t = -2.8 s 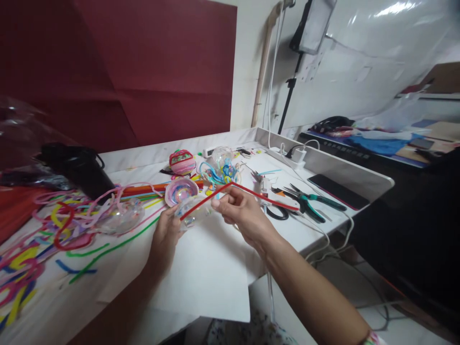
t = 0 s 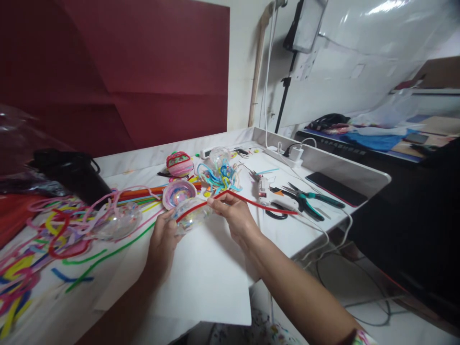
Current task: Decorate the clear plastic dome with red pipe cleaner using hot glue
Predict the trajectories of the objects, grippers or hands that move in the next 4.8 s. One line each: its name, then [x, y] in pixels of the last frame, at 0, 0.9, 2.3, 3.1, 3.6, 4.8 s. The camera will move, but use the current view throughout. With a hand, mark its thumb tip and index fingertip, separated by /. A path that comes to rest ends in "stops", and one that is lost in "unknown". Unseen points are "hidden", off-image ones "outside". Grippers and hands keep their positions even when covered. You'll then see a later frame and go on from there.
red pipe cleaner: [232, 193] [232, 195] [231, 199] [229, 201] [229, 201] [226, 204]

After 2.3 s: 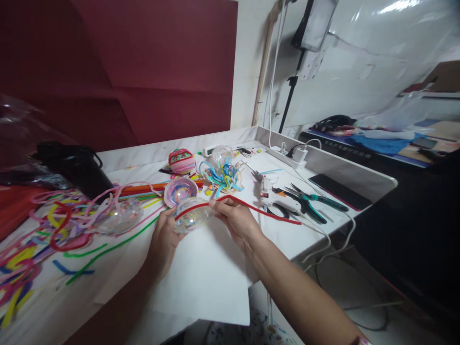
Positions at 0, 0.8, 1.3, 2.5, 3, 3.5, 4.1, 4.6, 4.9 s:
right hand: [208, 202]/[218, 209] [208, 205]/[217, 206] [206, 206]/[214, 199] [210, 205]/[210, 203] [210, 206]/[210, 203] [211, 204]/[212, 205] stops

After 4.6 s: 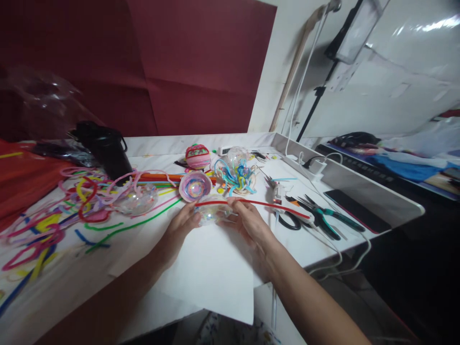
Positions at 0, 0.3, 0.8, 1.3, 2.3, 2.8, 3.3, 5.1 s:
red pipe cleaner: [249, 201] [247, 204] [245, 205] [246, 204] [246, 202] [246, 203] [246, 205] [243, 222]
left hand: [200, 210]/[206, 201] [193, 206]/[203, 203] [193, 204]/[198, 207] [197, 207]/[198, 206] [196, 205]/[199, 202] [192, 204]/[194, 200] [190, 203]/[193, 199] [186, 202]/[192, 193]
right hand: [226, 200]/[226, 203] [221, 202]/[223, 203] [217, 203]/[220, 205] [217, 203]/[222, 204] [224, 202]/[227, 200] [228, 203]/[230, 203] [227, 204]/[232, 204] [228, 199]/[230, 198]

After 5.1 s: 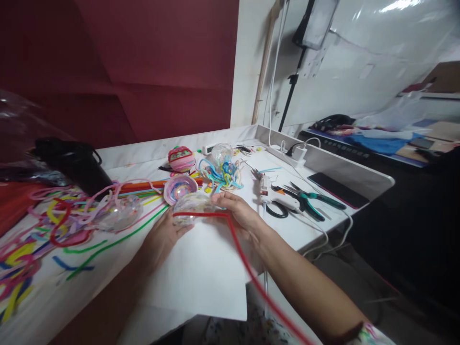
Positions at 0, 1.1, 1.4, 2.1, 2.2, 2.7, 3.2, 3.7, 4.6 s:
red pipe cleaner: [230, 220] [244, 236] [246, 241] [243, 241] [243, 242] [214, 223] [209, 221] [208, 221] [207, 217]
right hand: [209, 200]/[214, 199] [212, 205]/[214, 198] [208, 210]/[214, 199] [201, 214]/[210, 202] [201, 213]/[210, 202] [200, 231]/[202, 216] [216, 216]/[203, 205] [214, 220]/[201, 211] [198, 216]/[194, 215]

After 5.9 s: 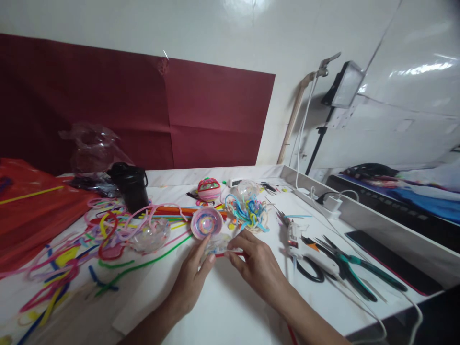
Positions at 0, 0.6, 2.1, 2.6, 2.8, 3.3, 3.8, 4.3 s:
red pipe cleaner: [237, 254] [239, 253] [240, 255] [242, 256] [241, 256] [246, 255] [246, 255] [246, 259]
left hand: [212, 252]/[213, 234] [212, 253]/[212, 235] [215, 254]/[209, 239] [216, 254]/[210, 243] stops

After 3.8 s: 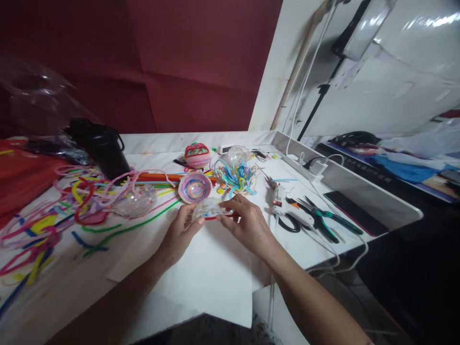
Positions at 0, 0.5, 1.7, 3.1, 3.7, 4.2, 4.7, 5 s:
red pipe cleaner: [231, 215] [231, 218] [231, 219] [236, 218] [253, 225] [255, 221] [256, 218] [256, 199]
right hand: [219, 216]/[217, 208] [219, 218]/[216, 210] [218, 219]/[218, 211] [216, 218]/[219, 210] [217, 220]/[221, 207] [224, 217]/[225, 206] [232, 216]/[229, 212] [225, 231]/[223, 229]

